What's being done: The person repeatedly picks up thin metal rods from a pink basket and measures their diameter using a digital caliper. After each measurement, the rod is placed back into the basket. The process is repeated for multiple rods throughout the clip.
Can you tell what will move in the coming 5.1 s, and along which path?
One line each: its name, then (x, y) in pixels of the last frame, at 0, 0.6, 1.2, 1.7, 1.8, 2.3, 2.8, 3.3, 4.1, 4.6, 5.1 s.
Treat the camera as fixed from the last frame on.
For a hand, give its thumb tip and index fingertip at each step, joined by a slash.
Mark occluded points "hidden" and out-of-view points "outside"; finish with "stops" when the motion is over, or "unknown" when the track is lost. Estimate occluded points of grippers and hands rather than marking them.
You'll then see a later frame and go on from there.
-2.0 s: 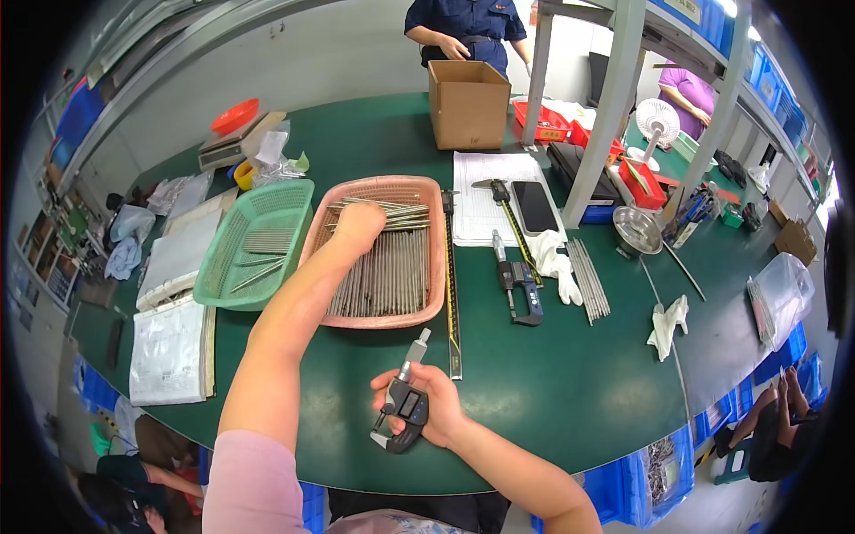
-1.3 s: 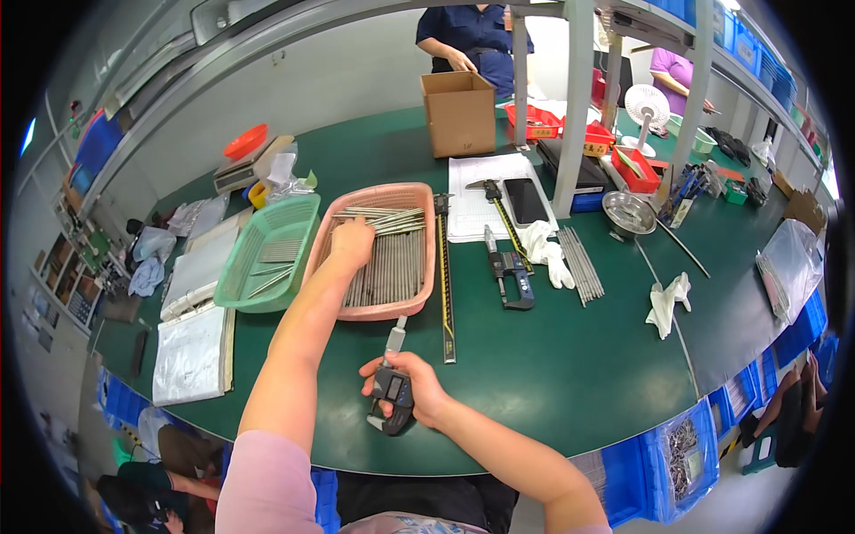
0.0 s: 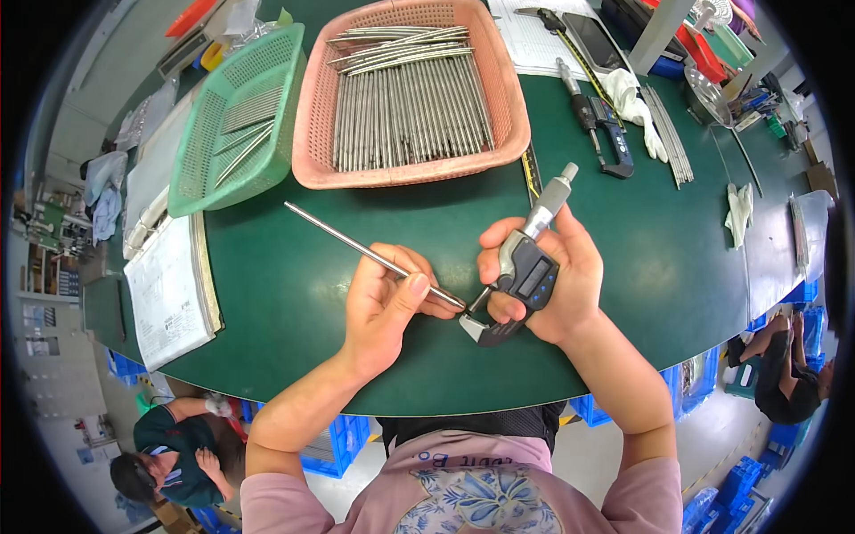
thin steel rod: (375, 256) (381, 262) (380, 268) (379, 272) (379, 272) (381, 273) (377, 276) (380, 280) (381, 282) (385, 282) (384, 291)
left hand: (419, 278)/(416, 271) (426, 287)/(422, 277) (428, 294)/(417, 278) (437, 301)/(417, 278) (437, 303)/(417, 280) (439, 306)/(418, 278) (439, 308)/(418, 279) (443, 314)/(422, 281) (445, 317)/(427, 283) (445, 315)/(427, 279) (445, 328)/(437, 280)
right hand: (572, 200)/(487, 240) (566, 196)/(486, 244) (566, 193)/(487, 250) (554, 199)/(477, 247) (553, 199)/(478, 250) (557, 195)/(487, 254) (548, 201)/(478, 246) (554, 194)/(484, 256) (551, 197)/(481, 254) (549, 197)/(478, 254) (549, 194)/(483, 262)

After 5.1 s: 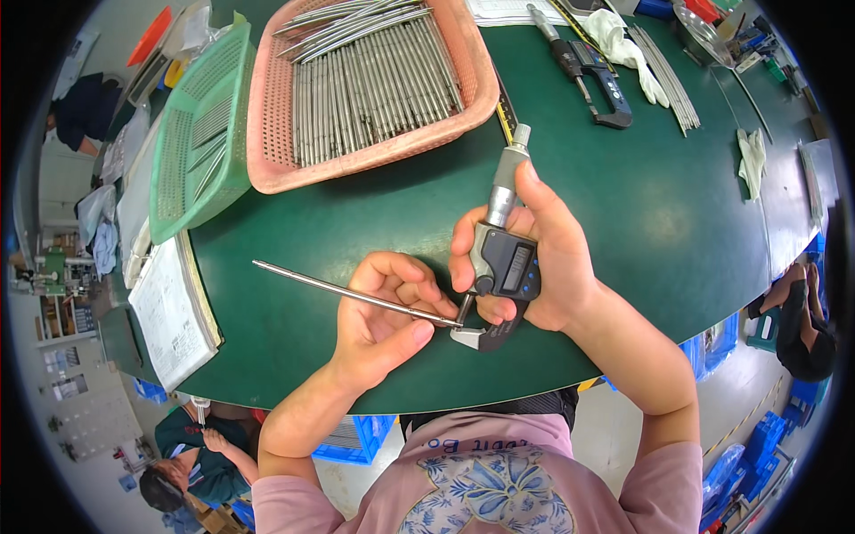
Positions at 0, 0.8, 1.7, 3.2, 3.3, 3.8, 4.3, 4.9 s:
grey digital micrometer: (504, 256) (513, 241) (497, 260) (507, 258) (508, 258) (504, 258) stops
thin steel rod: (358, 294) (430, 266) (327, 278) (353, 285) stops
left hand: (430, 327)/(415, 273) (394, 355)/(437, 321) (401, 293)/(408, 278) (431, 318)/(433, 306) (431, 318)/(433, 306) (431, 311)/(429, 303) (433, 318)/(433, 307) (439, 320)/(431, 304)
right hand: (533, 160)/(464, 248) (492, 218)/(473, 217) (483, 222)/(454, 263) (548, 163)/(460, 247) (550, 164)/(462, 250) (544, 164)/(456, 248) (547, 162)/(461, 254) (536, 169)/(454, 246)

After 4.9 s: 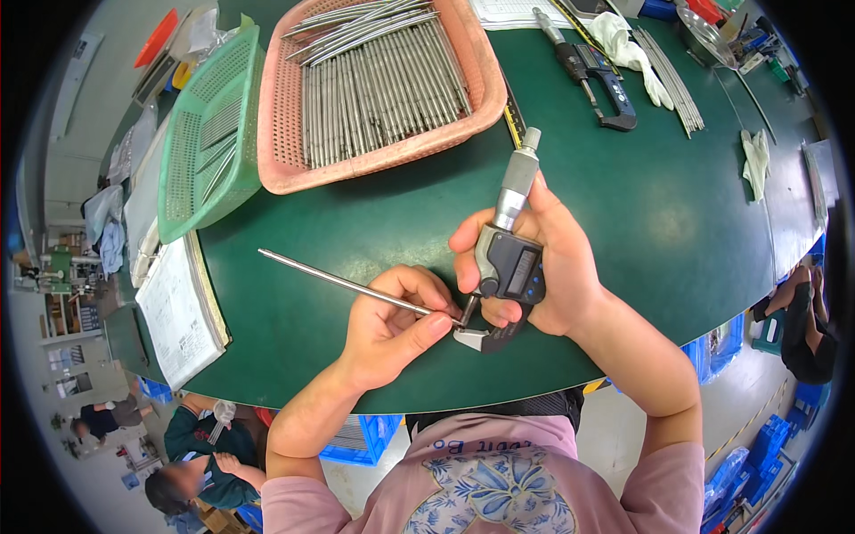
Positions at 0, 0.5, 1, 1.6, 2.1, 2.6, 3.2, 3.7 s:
thin steel rod: (362, 288) (359, 302) (361, 294) (358, 300) (362, 297) (360, 314) (363, 313) (260, 225)
left hand: (447, 320)/(439, 304) (448, 334)/(439, 309) (449, 329)/(435, 311) (450, 331)/(435, 313) (444, 326)/(434, 310) (447, 340)/(436, 315) (451, 342)/(438, 319) (346, 287)/(348, 250)
right hand: (543, 171)/(463, 247) (537, 171)/(469, 255) (541, 171)/(460, 250) (542, 169)/(466, 257) (542, 168)/(465, 255) (536, 173)/(461, 258) (537, 172)/(464, 265) (532, 177)/(463, 252)

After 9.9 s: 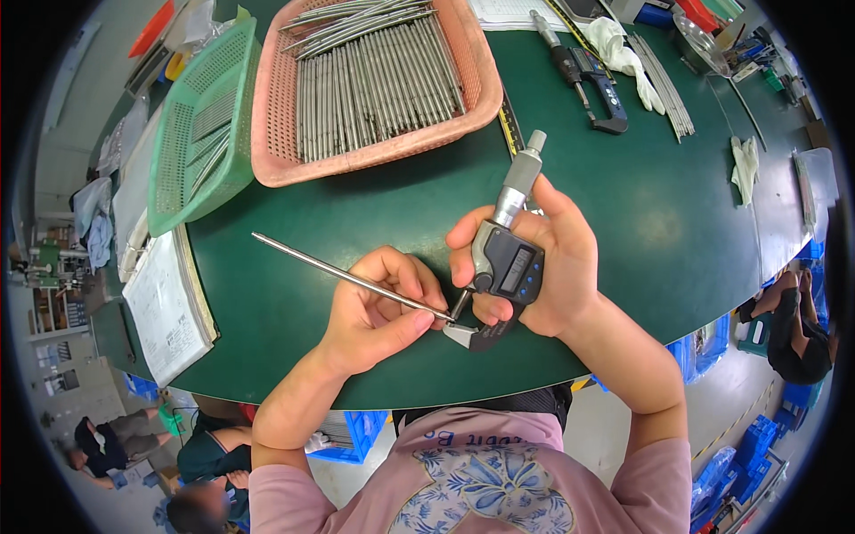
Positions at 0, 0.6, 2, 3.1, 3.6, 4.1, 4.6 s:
left hand: (429, 317)/(413, 291) (436, 325)/(423, 298) (432, 318)/(419, 300) (435, 319)/(420, 301) (434, 321)/(421, 302) (435, 322)/(426, 302) (438, 323)/(429, 305)
right hand: (547, 174)/(459, 238) (548, 168)/(468, 249) (548, 169)/(459, 249) (549, 171)/(458, 253) (555, 168)/(467, 256) (550, 169)/(463, 252) (551, 170)/(467, 249)

